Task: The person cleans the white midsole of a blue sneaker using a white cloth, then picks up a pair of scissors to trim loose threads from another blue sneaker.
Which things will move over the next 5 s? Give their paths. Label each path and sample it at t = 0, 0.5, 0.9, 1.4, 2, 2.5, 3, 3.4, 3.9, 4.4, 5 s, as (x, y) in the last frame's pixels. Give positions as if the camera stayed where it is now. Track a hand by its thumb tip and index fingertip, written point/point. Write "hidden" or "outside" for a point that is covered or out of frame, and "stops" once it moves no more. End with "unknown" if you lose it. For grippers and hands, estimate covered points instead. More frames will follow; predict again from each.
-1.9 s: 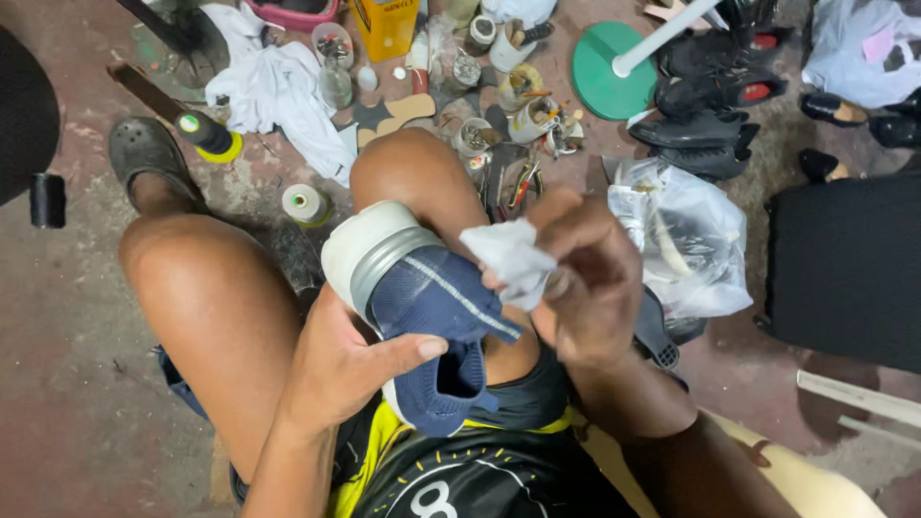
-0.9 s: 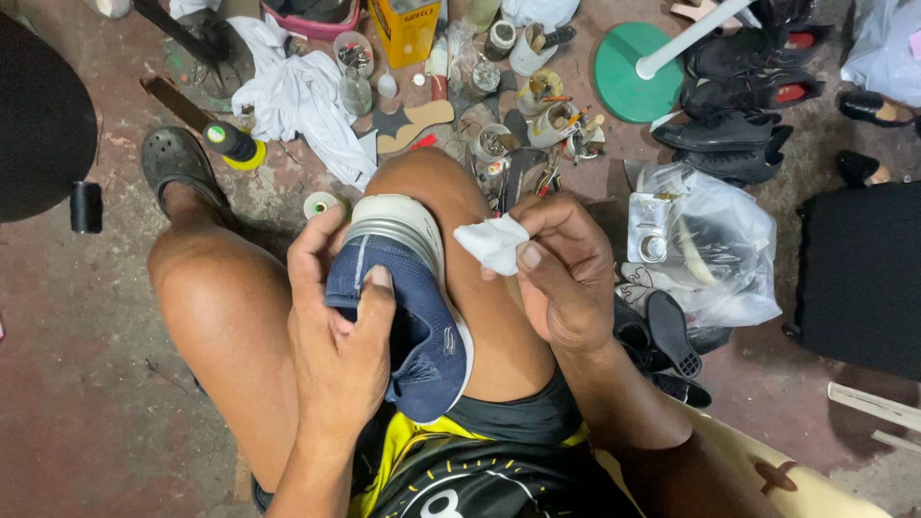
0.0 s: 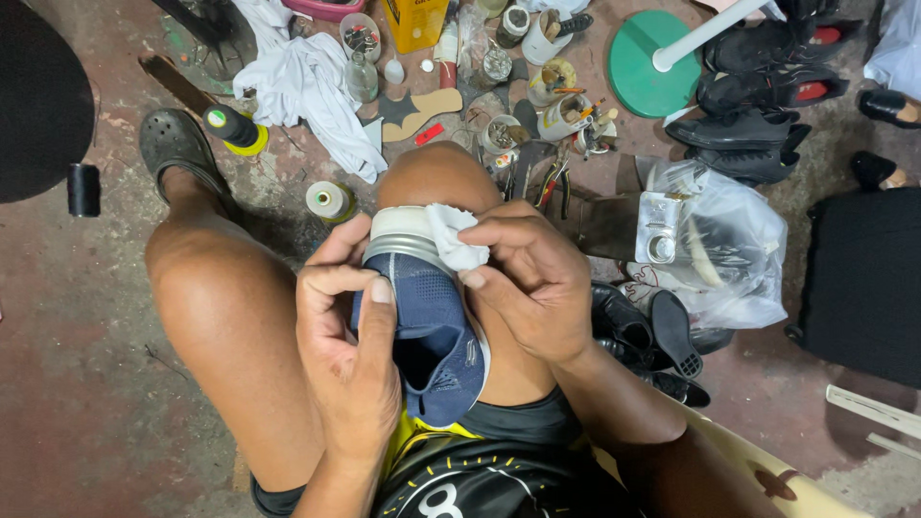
blue sneaker with white sole: (420, 309) (407, 305) (411, 310) (420, 314) (412, 306) (414, 302) (410, 302) (407, 292) (387, 288) (381, 287) (408, 283)
small white cloth: (456, 237) (452, 249) (458, 252) (462, 273) (460, 282) (454, 277) (440, 287) (435, 285) (404, 284) (397, 285) (417, 273)
left hand: (387, 287)/(376, 281) (386, 291)/(351, 261) (369, 285)/(360, 287) (397, 307)/(360, 217) (419, 331)/(372, 293) (394, 323)/(405, 277) (404, 336)/(416, 314) (408, 346)/(420, 311) (437, 337)/(441, 306) (456, 318)/(447, 291) (427, 331)/(432, 304)
right hand: (468, 276)/(468, 236) (437, 325)/(464, 254) (441, 316)/(468, 254) (457, 317)/(475, 275) (459, 305)/(471, 274) (463, 305)/(466, 274) (469, 289)/(461, 273) (457, 279)/(424, 252) (421, 293)/(390, 268) (412, 277)/(402, 270) (449, 263)/(425, 246)

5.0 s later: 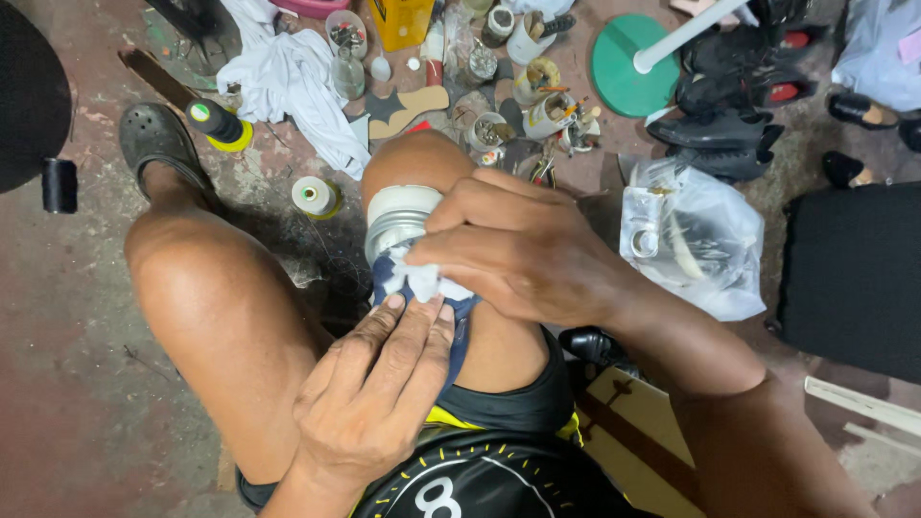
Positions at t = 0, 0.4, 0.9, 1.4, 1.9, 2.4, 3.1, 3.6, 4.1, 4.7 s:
small white cloth: (422, 278) (427, 272) (473, 241) (445, 281) (513, 241) (498, 236) (455, 253) (455, 273) (425, 271) (444, 274)
left hand: (432, 338)/(437, 310) (429, 340)/(430, 316) (420, 337)/(414, 312) (432, 300)/(370, 262) (386, 287)/(368, 284) (398, 289)/(348, 230) (423, 297)/(398, 282) (429, 305)/(396, 272) (436, 306)/(403, 269) (441, 303)/(405, 267)
right hand: (455, 268)/(431, 251) (457, 271)/(433, 263) (506, 236)/(495, 225) (472, 284)/(462, 267) (536, 254)/(519, 235) (522, 242)/(515, 209) (475, 256)/(459, 236) (478, 289)/(463, 264) (463, 298)/(454, 264) (466, 296)/(462, 266)

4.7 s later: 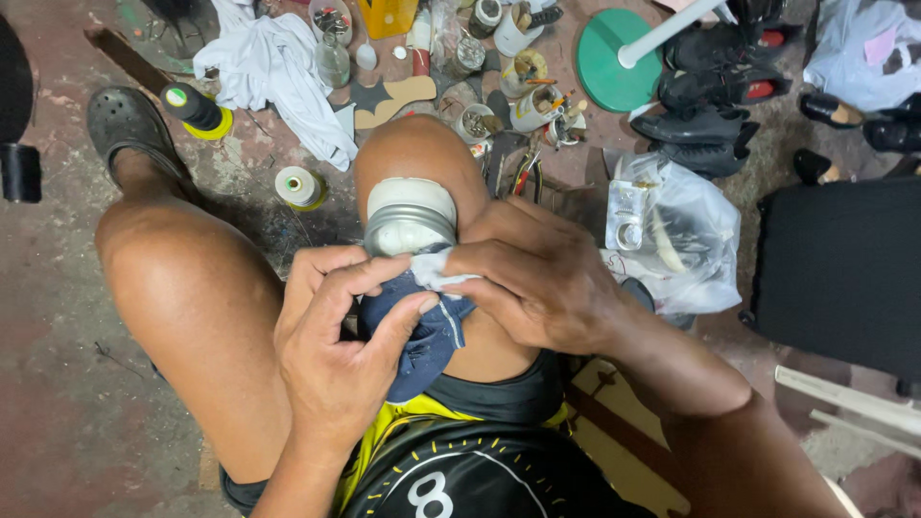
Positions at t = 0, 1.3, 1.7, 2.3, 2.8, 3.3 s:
blue sneaker with white sole: (412, 288) (417, 293) (428, 285) (430, 273) (440, 270) (434, 258)
small white cloth: (436, 270) (413, 248) (439, 254) (452, 221) (453, 254) hidden
left hand: (432, 301)/(395, 262) (444, 296)/(396, 232) (454, 297)/(412, 251) (456, 286)/(371, 201) (477, 305)/(396, 195) (449, 299)/(413, 190)
right hand: (458, 293)/(455, 262) (444, 290)/(422, 274) (463, 260)/(451, 234) (500, 242)/(474, 217) (490, 256)/(458, 244) (469, 305)/(442, 267)

